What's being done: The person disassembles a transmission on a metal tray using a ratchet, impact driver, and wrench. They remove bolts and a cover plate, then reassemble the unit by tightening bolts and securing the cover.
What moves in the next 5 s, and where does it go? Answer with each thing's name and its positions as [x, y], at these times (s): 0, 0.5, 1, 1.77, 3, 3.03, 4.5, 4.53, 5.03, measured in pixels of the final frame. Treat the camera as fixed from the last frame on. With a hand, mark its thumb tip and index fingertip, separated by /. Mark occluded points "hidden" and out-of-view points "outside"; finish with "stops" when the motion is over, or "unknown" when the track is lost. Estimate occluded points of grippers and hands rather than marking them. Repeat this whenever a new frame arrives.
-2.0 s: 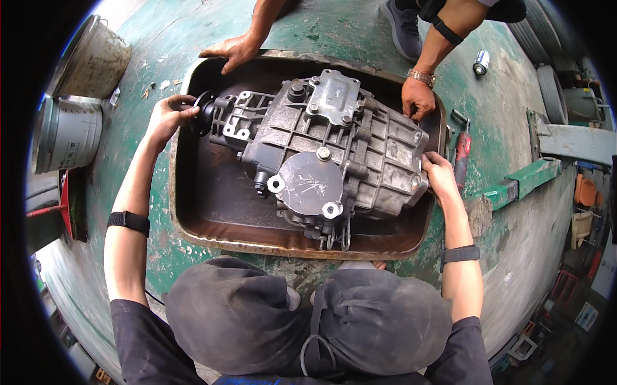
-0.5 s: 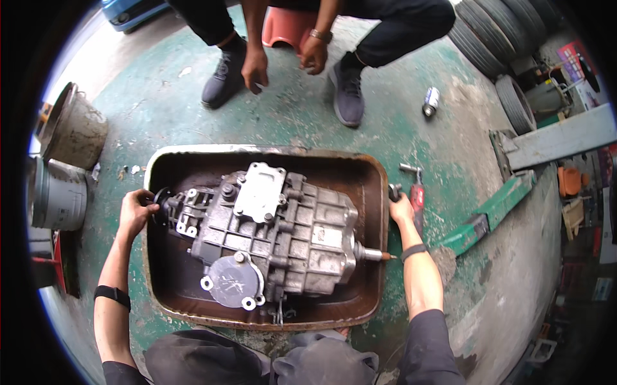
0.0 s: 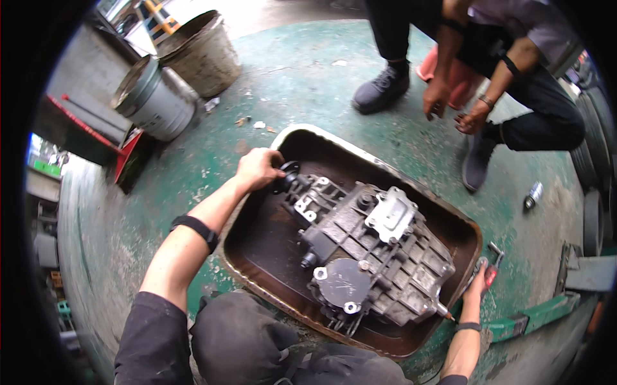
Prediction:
red and black cordless ratchet: [490, 275] [490, 275] [474, 288] [515, 298] [535, 297] [545, 295] [478, 286] [478, 286] [470, 284]
deep steel socket: [495, 248] [495, 248] [490, 247] [514, 239] hidden hidden [142, 296] [142, 299] hidden
left hand: [281, 175]/[280, 162] [276, 174]/[276, 163] [274, 173]/[273, 160] [530, 274]/[500, 254] [560, 290]/[531, 323] [567, 288]/[539, 321] [148, 293]/[146, 293] [148, 298]/[146, 297] [218, 319]/[215, 319]
right hand: [485, 263]/[485, 261] [473, 276]/[475, 272] [478, 274]/[488, 278] [486, 291]/[515, 266] [520, 267]/[510, 252] [526, 268]/[517, 255] [491, 245]/[498, 253] [490, 247]/[498, 254] [467, 225]/[469, 221]

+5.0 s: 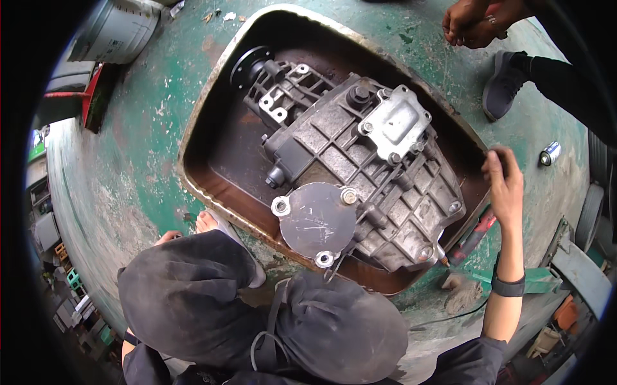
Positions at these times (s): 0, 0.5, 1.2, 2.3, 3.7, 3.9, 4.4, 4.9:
left hand: [191, 247]/[189, 247] [225, 254]/[223, 254] [223, 248]/[220, 252] [221, 249]/[219, 253] [220, 251]/[218, 255] [221, 249]/[219, 253] [234, 272]/[229, 269] [236, 285]/[234, 277]
right hand: [487, 160]/[489, 155] [428, 158]/[434, 144] [389, 133]/[396, 122] [399, 134]/[393, 112] [414, 104]/[415, 90] [410, 90]/[428, 87] [423, 147]/[433, 146] [395, 158]/[408, 154]

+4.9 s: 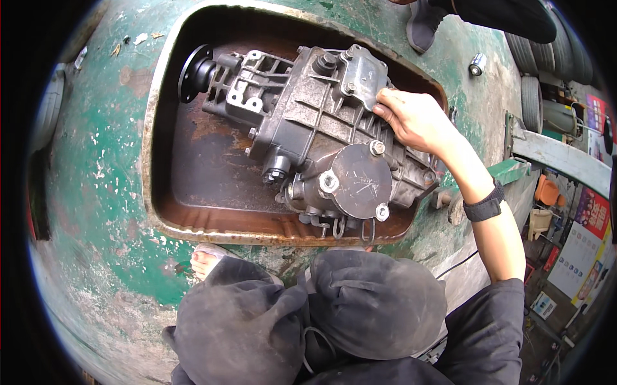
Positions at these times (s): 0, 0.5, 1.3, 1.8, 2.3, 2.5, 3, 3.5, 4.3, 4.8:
left hand: [310, 293]/[306, 286] [257, 289]/[253, 284] unknown
right hand: [373, 109]/[381, 102] [426, 121]/[431, 119] outside outside outside outside outside outside outside outside

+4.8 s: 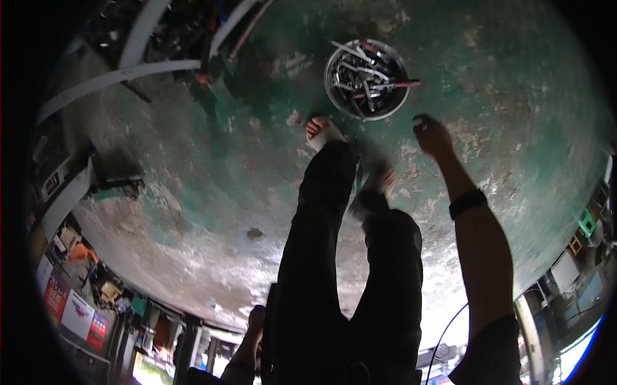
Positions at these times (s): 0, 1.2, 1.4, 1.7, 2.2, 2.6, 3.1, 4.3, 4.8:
deep steel socket: hidden [420, 351] [441, 344] [362, 358] outside outside hidden hidden hidden
chrome ratchet wrench with dark grip: hidden hidden hidden [319, 325] outside outside outside [242, 377] [254, 379]
left hand: [276, 262]/[275, 266] [422, 345]/[427, 346] [435, 341]/[443, 338] [359, 361]/[365, 353] outside outside outside [246, 376]/[246, 376] [256, 381]/[256, 381]
right hand: [414, 129]/[413, 120] [408, 89]/[397, 85] [401, 129]/[398, 122] [323, 329]/[327, 321] outside outside outside [246, 381]/[245, 378] [253, 379]/[253, 378]

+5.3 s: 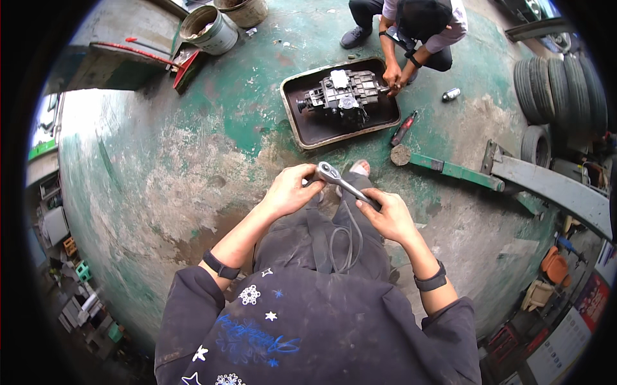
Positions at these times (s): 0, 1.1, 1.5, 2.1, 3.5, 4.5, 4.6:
deep steel socket: [310, 177] [297, 116] [290, 117] [300, 115] [287, 108] [341, 89] [342, 89]
chrome ratchet wrench with dark grip: [351, 190] [307, 114] [300, 117] [306, 113] [297, 107] [338, 103] [342, 103]
left hand: [320, 186]/[320, 177] [297, 121]/[304, 118] [287, 120]/[294, 117] [296, 117]/[302, 117] [284, 110]/[287, 110] [278, 112]/[281, 112] [279, 112]/[281, 113]
right hand: [360, 204]/[363, 192] [297, 113]/[303, 114] [293, 114]/[296, 119] [297, 111]/[301, 115] [289, 107]/[292, 108] [341, 87]/[345, 91] [343, 86]/[347, 90]

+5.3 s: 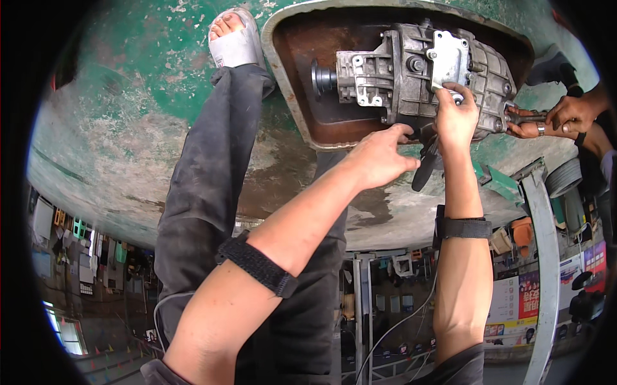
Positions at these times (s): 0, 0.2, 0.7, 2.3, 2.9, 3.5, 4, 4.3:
chrome ratchet wrench with dark grip: [431, 152] [434, 146] [430, 140] [403, 119] [425, 115] [425, 125] [425, 126] [427, 135]
left hand: [410, 164]/[400, 134] [442, 172]/[436, 157] [440, 161]/[424, 169] [450, 117]/[461, 134] [426, 138]/[425, 151] [432, 145]/[431, 145] [434, 142]/[433, 143] [434, 137]/[435, 140]
right hand: [439, 89]/[445, 86] [438, 92]/[440, 88] [437, 94]/[439, 93] [440, 74]/[449, 87] [419, 101]/[426, 126] [419, 122]/[412, 141] [414, 122]/[403, 136] [430, 127]/[417, 147]

